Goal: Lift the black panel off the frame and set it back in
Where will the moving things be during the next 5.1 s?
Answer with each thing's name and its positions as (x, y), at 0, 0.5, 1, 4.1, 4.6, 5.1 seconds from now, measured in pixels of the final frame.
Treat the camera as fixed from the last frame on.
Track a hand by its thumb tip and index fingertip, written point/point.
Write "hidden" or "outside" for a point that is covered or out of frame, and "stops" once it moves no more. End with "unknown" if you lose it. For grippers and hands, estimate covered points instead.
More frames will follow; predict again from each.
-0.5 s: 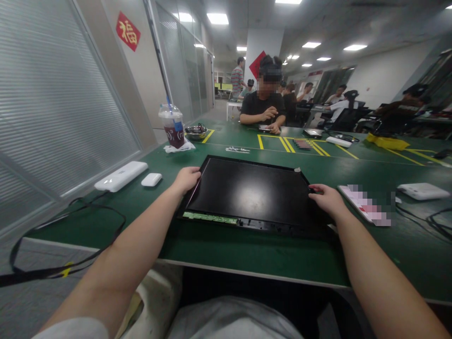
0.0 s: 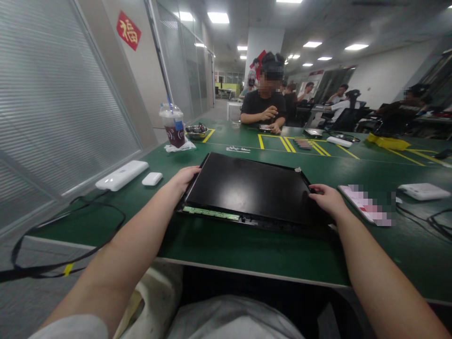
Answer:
thin black rectangular panel: (251, 186) (251, 184) (251, 184) (337, 167) (341, 173) (344, 178)
right hand: (310, 195)/(308, 188) (310, 195)/(308, 188) (312, 196)/(308, 188) (366, 179)/(373, 180) unknown

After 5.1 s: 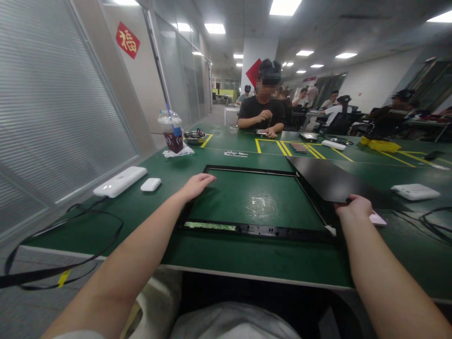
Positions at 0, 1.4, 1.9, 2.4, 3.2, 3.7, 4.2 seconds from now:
thin black rectangular panel: (339, 181) (341, 176) (306, 165) (271, 172) (238, 185) (243, 185) (246, 186)
left hand: (215, 178)/(216, 180) (217, 179)/(218, 182) (206, 165)/(208, 166) (201, 171)/(206, 160) (186, 163)/(188, 157) (195, 163)/(195, 163) (199, 167)/(196, 167)
right hand: (346, 193)/(356, 194) (347, 186)/(354, 183) (354, 183)/(357, 178) unknown

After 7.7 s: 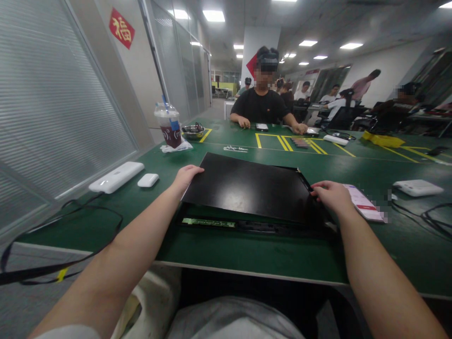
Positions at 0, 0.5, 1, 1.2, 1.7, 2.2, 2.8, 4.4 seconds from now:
left hand: (205, 171)/(201, 172) (206, 171)/(201, 172) (208, 172)/(203, 171) (209, 172)/(205, 170) (210, 180)/(204, 178) (206, 179)/(204, 178) (206, 180)/(204, 178) (209, 185)/(205, 175)

